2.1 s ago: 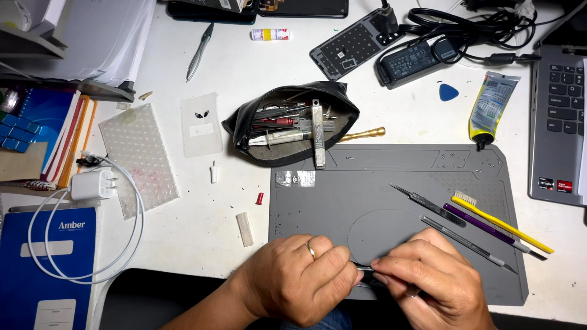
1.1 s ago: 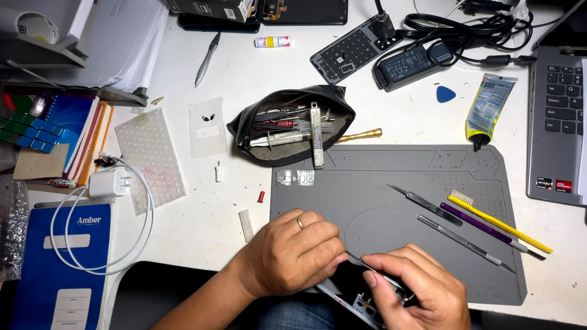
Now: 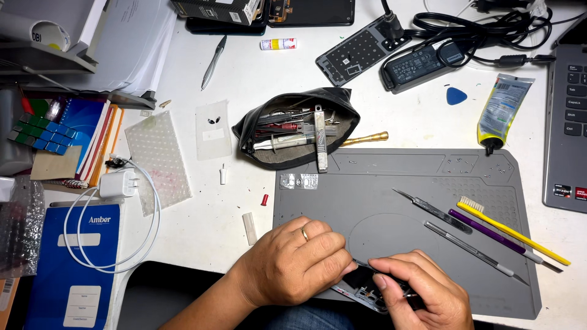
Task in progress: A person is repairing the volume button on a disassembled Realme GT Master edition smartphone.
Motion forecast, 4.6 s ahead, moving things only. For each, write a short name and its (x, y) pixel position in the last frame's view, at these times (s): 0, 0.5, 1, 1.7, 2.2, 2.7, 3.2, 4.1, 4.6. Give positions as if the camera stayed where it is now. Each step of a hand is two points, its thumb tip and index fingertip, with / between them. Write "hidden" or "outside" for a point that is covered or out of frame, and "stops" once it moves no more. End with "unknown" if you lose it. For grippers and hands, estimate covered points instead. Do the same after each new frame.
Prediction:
silver smartphone mid-frame: (360, 280) (359, 281) (353, 276) (348, 266) stops
metal tweezers: hidden hidden hidden (429, 237) (433, 163) (386, 163) (386, 166) stops
left hand: (354, 262)/(340, 257) (355, 256)/(339, 255) (350, 249)/(342, 247) (346, 240)/(337, 242) (345, 240)/(335, 242) (337, 234)/(334, 233) stops
right hand: (378, 272)/(370, 264) (377, 272)/(368, 263) (382, 267)/(378, 250) (421, 240)/(408, 228) (413, 168)/(420, 153) (373, 161)/(381, 162) (373, 164)/(380, 165) (372, 166)/(380, 165) (369, 167)/(375, 167)

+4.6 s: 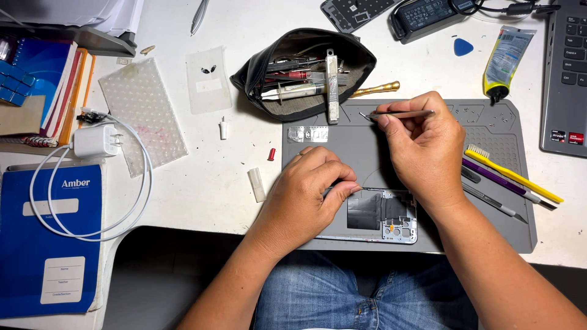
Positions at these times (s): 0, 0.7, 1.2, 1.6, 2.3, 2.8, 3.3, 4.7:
metal tweezers: (399, 115) (429, 186) (422, 231) (443, 220) (449, 214) (443, 216) (450, 215) (426, 192)
tiny silver volume button piece: (363, 115) (380, 155) (376, 186) (374, 192) (379, 197) (378, 202) (377, 208) (380, 209)
left hand: (354, 183)/(350, 181) (361, 158)/(363, 167) (370, 175)/(371, 193) (367, 182)/(371, 194) (373, 192)/(377, 212) (372, 196)/(378, 213) (368, 202)/(372, 211) (372, 208)/(374, 218)
right hand: (383, 115)/(391, 113) (409, 177)/(424, 183) (405, 216)/(411, 224) (416, 220)/(439, 218) (426, 217)/(439, 206) (422, 223)/(433, 211) (427, 217)/(442, 210) (415, 197)/(414, 186)

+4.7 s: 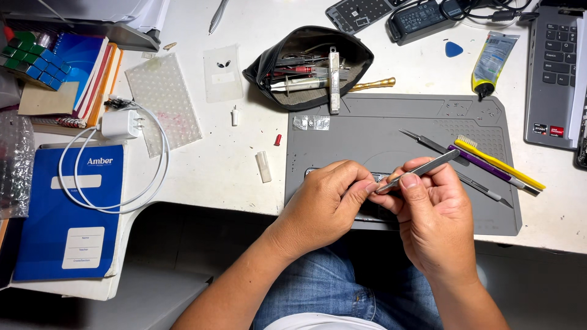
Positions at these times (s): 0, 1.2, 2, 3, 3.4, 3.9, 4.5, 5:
metal tweezers: (417, 171) (427, 164) (414, 163) (428, 179) (424, 173) (427, 170) (427, 172) (427, 177)
tiny silver volume button piece: (376, 188) (383, 179) (390, 173) stops
left hand: (367, 180)/(369, 191) (347, 163)/(327, 183) (380, 177)/(387, 172) (383, 170)/(384, 175) (388, 175)/(389, 171) (387, 175)/(388, 171) stops
right hand: (408, 176)/(407, 166) (407, 169)/(412, 163) (412, 165)/(411, 168) (401, 174)/(420, 202) (399, 171)/(395, 180) stops

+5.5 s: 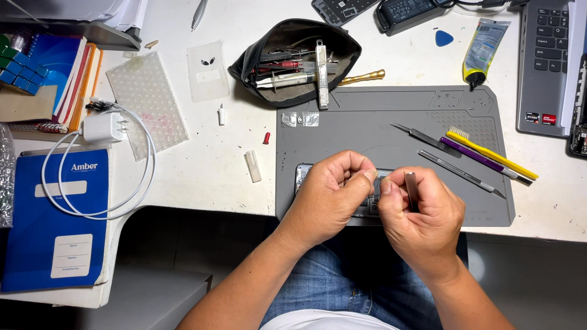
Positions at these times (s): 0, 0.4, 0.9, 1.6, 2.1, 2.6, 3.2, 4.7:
metal tweezers: (412, 192) (417, 193) (441, 182) (448, 183) (433, 192) (474, 166) (444, 182) (437, 181)
tiny silver volume button piece: (378, 176) (384, 178) (379, 176) (387, 181) (391, 185) (388, 189) stops
left hand: (369, 174)/(373, 181) (378, 176)/(387, 176) (373, 176)/(375, 175) (383, 183)/(382, 179) (386, 187)/(385, 180) (384, 191)/(382, 183) (387, 189)/(388, 193) (385, 188)/(387, 191)
right hand: (390, 183)/(391, 190) (395, 180)/(396, 187) (419, 177)/(412, 177) (418, 178)/(408, 175) (406, 189)/(397, 192) (475, 171)/(443, 158) (425, 192)/(426, 183) (416, 188)/(417, 182)

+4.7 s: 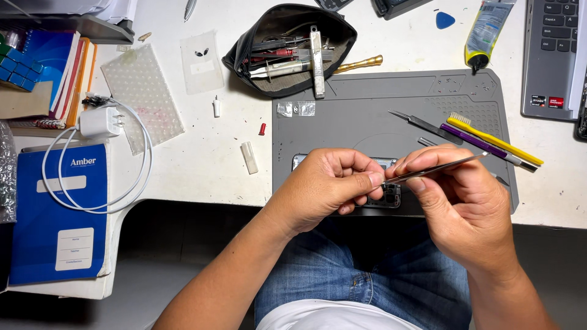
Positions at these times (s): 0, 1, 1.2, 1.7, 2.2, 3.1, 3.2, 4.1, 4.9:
metal tweezers: (434, 169) (434, 162) (419, 158) (407, 154) (396, 156) (395, 156) (395, 156) (401, 155) (396, 155)
tiny silver volume button piece: (382, 182) (390, 165) (378, 161) (369, 159) stops
left hand: (382, 177)/(384, 181) (334, 148)/(340, 146) (342, 157)/(352, 149) (342, 153)/(355, 147) (348, 159)/(353, 155) (356, 160)/(355, 161) stops
right hand: (413, 176)/(413, 170) (409, 165)/(417, 158) (398, 161)/(402, 155) (390, 157)/(392, 151) (385, 157)/(387, 152) stops

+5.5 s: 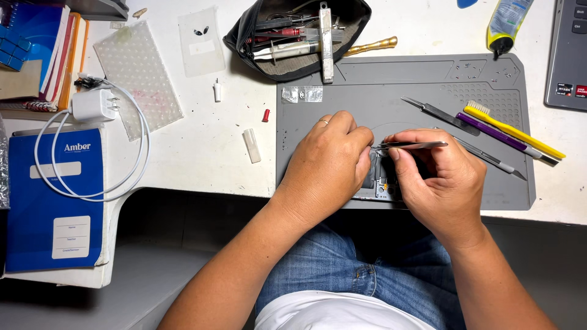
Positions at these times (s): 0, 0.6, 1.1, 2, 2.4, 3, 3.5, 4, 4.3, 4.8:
silver smartphone mid-frame: (355, 173) (355, 173) (355, 173) (355, 173) (355, 173) (354, 172) (360, 163) (360, 161) (362, 159) (385, 162)
metal tweezers: (410, 146) (409, 146) (407, 145) (410, 145) (414, 145) (431, 139) (480, 126) (462, 136) (429, 150) hidden
left hand: (365, 148)/(360, 150) (365, 148)/(358, 150) (365, 148)/(359, 150) (366, 147)/(359, 151) (360, 146)/(362, 142) (329, 210)/(342, 153) (335, 185)/(330, 163) (336, 178)/(326, 182) (338, 172)/(332, 178) (378, 204)/(370, 200)
right hand: (397, 146)/(399, 140) (395, 146)/(396, 141) (393, 144)/(395, 140) (397, 146)/(396, 143) (398, 147)/(398, 141) (405, 142)/(414, 132) (460, 126)/(468, 115) (460, 142)/(461, 123) (444, 162)/(440, 147) (458, 140)/(449, 128)

